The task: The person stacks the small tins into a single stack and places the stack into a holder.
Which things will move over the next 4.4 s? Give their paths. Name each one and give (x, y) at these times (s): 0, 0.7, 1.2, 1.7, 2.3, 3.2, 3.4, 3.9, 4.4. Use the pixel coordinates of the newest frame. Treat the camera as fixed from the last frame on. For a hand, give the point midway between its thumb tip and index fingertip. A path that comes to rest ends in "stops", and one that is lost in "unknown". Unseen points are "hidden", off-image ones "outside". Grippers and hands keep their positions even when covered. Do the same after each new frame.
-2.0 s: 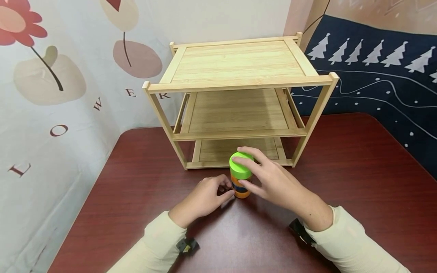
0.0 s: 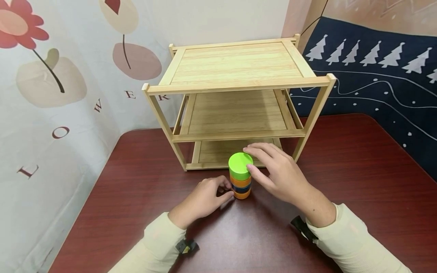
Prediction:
right hand: (240, 159) (243, 157) (245, 156) (245, 158) (244, 159) (246, 164) (247, 166) (246, 170) (245, 173)

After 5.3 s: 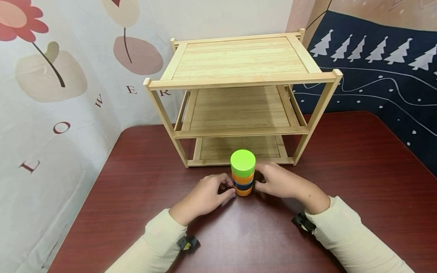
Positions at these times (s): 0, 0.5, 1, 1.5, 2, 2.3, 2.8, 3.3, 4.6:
right hand: (245, 179) (242, 184) (239, 185) stops

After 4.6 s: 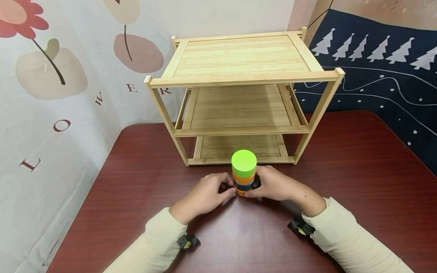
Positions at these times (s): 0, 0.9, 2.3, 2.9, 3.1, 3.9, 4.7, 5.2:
left hand: (228, 189) (228, 189) (220, 166) (214, 164) (217, 168) (229, 173) (225, 167) (227, 163)

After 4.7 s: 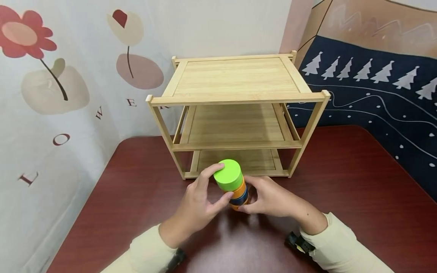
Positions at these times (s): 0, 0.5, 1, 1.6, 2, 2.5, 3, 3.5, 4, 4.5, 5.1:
stack of green, orange and blue tins: (233, 186) (235, 181) (234, 176) (237, 168) (237, 162) (236, 154) (239, 144) (240, 133) (240, 119) (242, 105) (242, 89)
left hand: (221, 179) (223, 175) (223, 170) (226, 162) (225, 155) (226, 142) (229, 128) (231, 118) (230, 100) (234, 81) (234, 56)
right hand: (230, 198) (231, 196) (231, 191) (234, 185) (235, 180) (234, 173) (234, 165) (236, 157) (237, 147) (241, 135) (238, 121)

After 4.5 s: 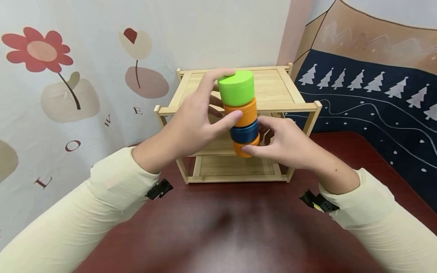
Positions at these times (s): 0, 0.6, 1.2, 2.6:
stack of green, orange and blue tins: (241, 114) (241, 100) (241, 81) (239, 62)
left hand: (233, 94) (234, 72) (236, 49) (236, 30)
right hand: (240, 141) (237, 128) (235, 112) (229, 88)

